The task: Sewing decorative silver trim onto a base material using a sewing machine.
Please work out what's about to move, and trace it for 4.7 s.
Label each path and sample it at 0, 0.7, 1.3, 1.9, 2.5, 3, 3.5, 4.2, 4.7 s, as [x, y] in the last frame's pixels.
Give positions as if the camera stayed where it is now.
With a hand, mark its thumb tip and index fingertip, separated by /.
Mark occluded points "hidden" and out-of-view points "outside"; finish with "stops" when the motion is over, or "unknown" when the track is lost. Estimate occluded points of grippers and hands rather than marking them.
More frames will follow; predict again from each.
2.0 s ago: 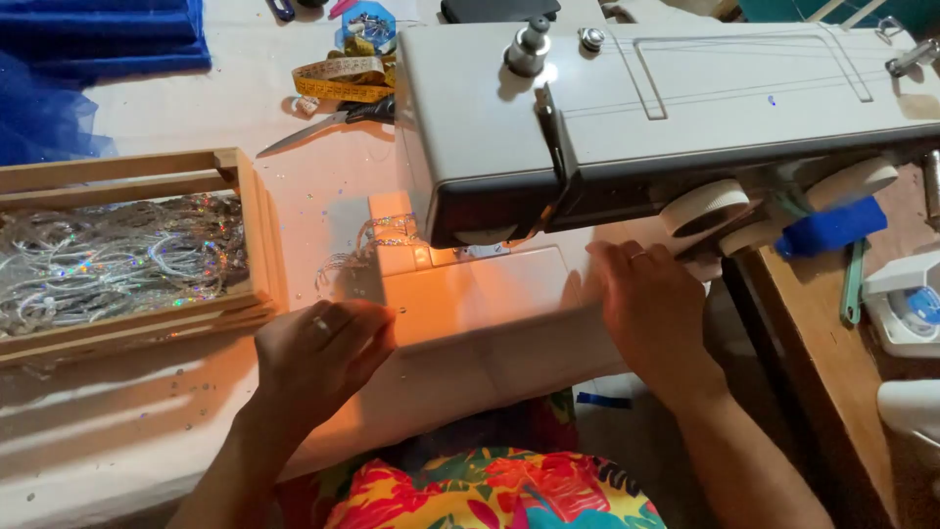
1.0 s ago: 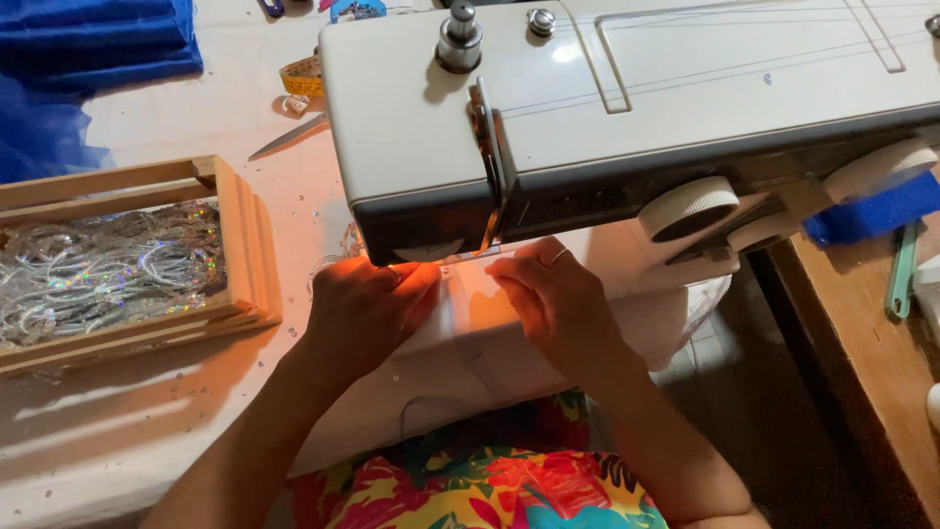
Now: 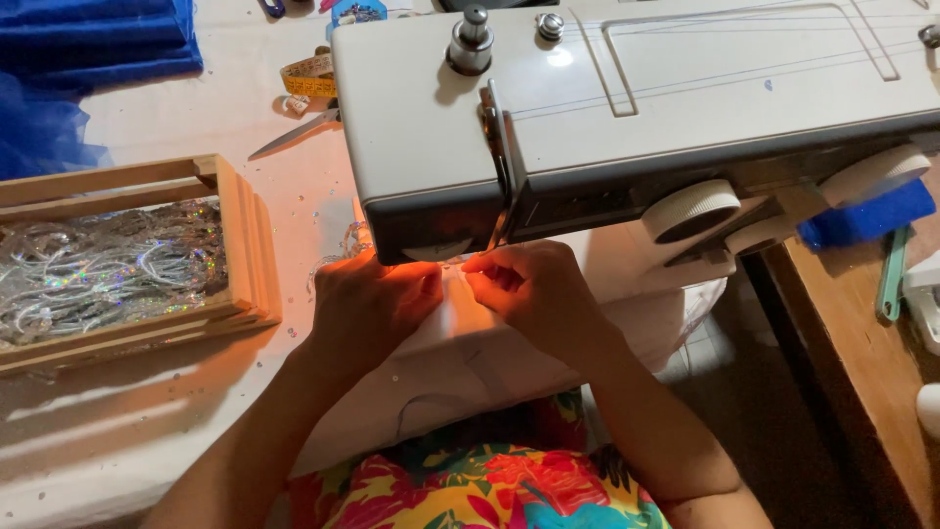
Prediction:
sheer blue ribbon: [463, 345] [463, 345] [463, 345] [463, 345] [448, 326] stops
left hand: [433, 278]/[404, 297] [433, 277]/[398, 301] [427, 279]/[407, 296] [418, 286]/[405, 311] [414, 285]/[417, 293] [410, 289]/[408, 295] [455, 328]/[440, 282] [473, 351]/[442, 284] [477, 351]/[442, 280]
right hand: [476, 283]/[475, 272] [471, 287]/[482, 272] [471, 280]/[482, 275] [480, 293]/[480, 277] [473, 304]/[457, 276] [476, 298]/[458, 275] [482, 331]/[467, 307] stops

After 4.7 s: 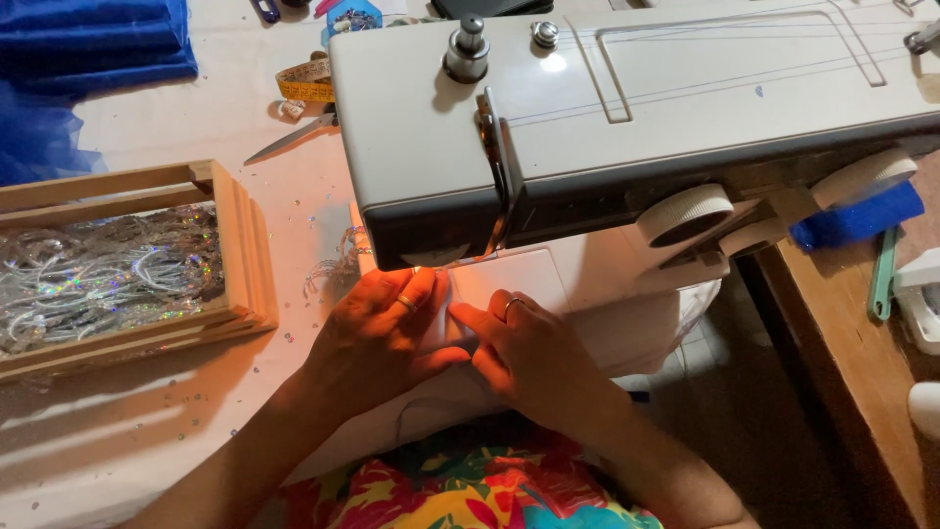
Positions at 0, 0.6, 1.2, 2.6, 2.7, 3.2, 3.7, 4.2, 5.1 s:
left hand: [473, 354]/[438, 284] [451, 327]/[428, 283] [468, 350]/[428, 286] [467, 352]/[435, 276] [468, 352]/[436, 276] [465, 352]/[436, 275] [466, 351]/[434, 271] [457, 345]/[434, 273] [466, 341]/[435, 265]
right hand: [476, 341]/[460, 316] [478, 342]/[464, 317] [478, 347]/[458, 313] [481, 356]/[450, 311] [482, 357]/[450, 312] [485, 356]/[449, 311] [485, 358]/[450, 314] [487, 359]/[450, 312] [486, 350]/[453, 315]

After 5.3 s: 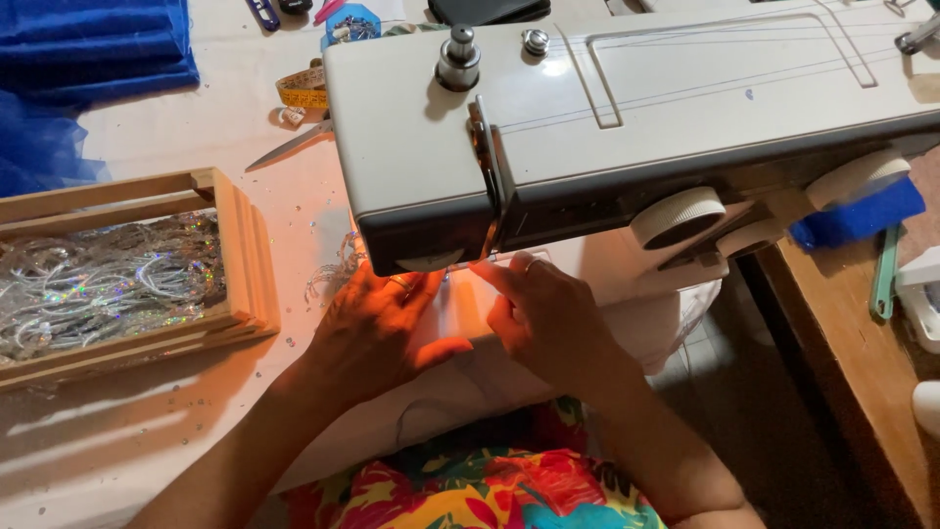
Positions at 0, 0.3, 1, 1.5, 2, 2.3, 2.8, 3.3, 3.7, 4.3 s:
right hand: [507, 306]/[477, 267] [485, 305]/[458, 274] [477, 323]/[445, 295] [484, 317]/[458, 290] [489, 270]/[500, 284] [483, 268]/[502, 287] [480, 270]/[499, 287] stops

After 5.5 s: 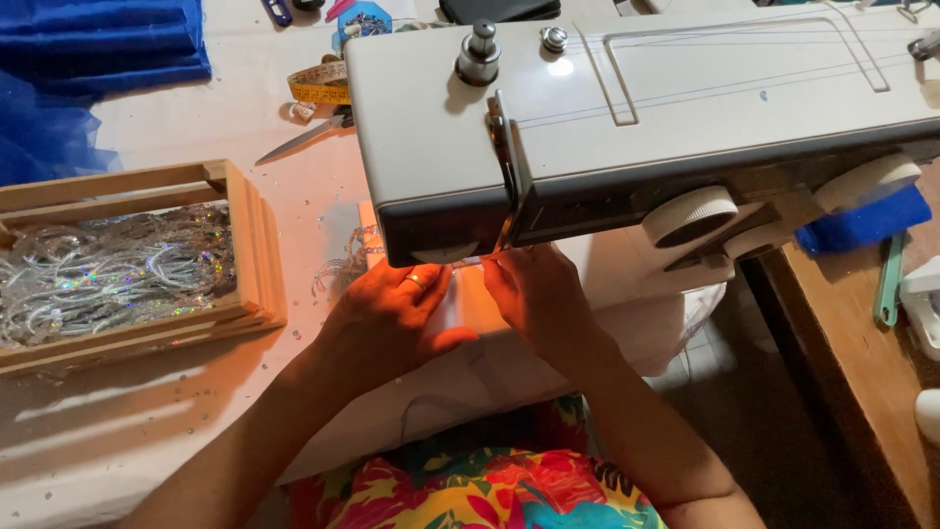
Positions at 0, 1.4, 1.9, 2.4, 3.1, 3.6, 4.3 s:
right hand: [490, 262]/[498, 265] [492, 264]/[505, 279] [492, 266]/[502, 278] [483, 268]/[502, 275] [494, 270]/[501, 286] [483, 266]/[485, 266] [484, 265]/[497, 269]

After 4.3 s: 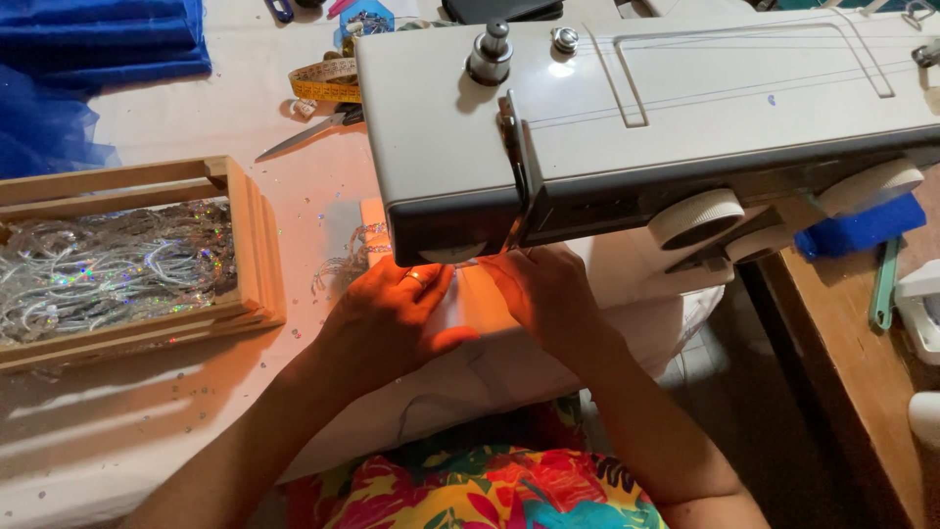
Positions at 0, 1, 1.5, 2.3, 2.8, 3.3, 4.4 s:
silver sequin strand: [464, 263] [469, 262] [473, 262] [466, 263] [400, 268] stops
left hand: [475, 328]/[447, 271] [445, 279]/[424, 302] [447, 279]/[442, 291] [441, 274]/[422, 293] [303, 329]/[302, 334] [248, 369]/[219, 379] [160, 248]/[170, 237]
right hand: [487, 265]/[499, 269] [471, 317]/[473, 308] [471, 328]/[472, 317] [473, 325]/[471, 316] [461, 316]/[454, 306] [475, 315]/[461, 306] [478, 319]/[460, 312]

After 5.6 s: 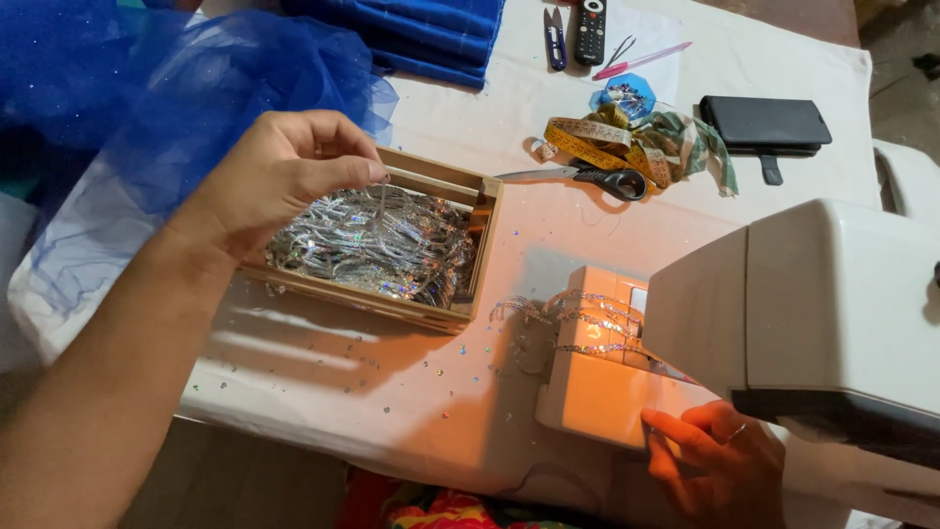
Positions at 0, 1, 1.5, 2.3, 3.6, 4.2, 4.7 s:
silver sequin strand: hidden [395, 221] [434, 220] [582, 380] [636, 457] [666, 448] hidden
sheer blue ribbon: [646, 432] [646, 432] [645, 432] [576, 474] stops
left hand: [381, 172]/[377, 165] [388, 215]/[383, 223] [429, 189]/[422, 195] [572, 361]/[559, 358] [630, 488]/[643, 446] [657, 448]/[656, 443] [658, 379]/[626, 389]
right hand: [656, 431]/[649, 419] [658, 428]/[650, 419] [657, 429]/[651, 420] [638, 485]/[649, 447] [670, 479]/[676, 476] [677, 467]/[682, 459] [662, 424]/[705, 413]

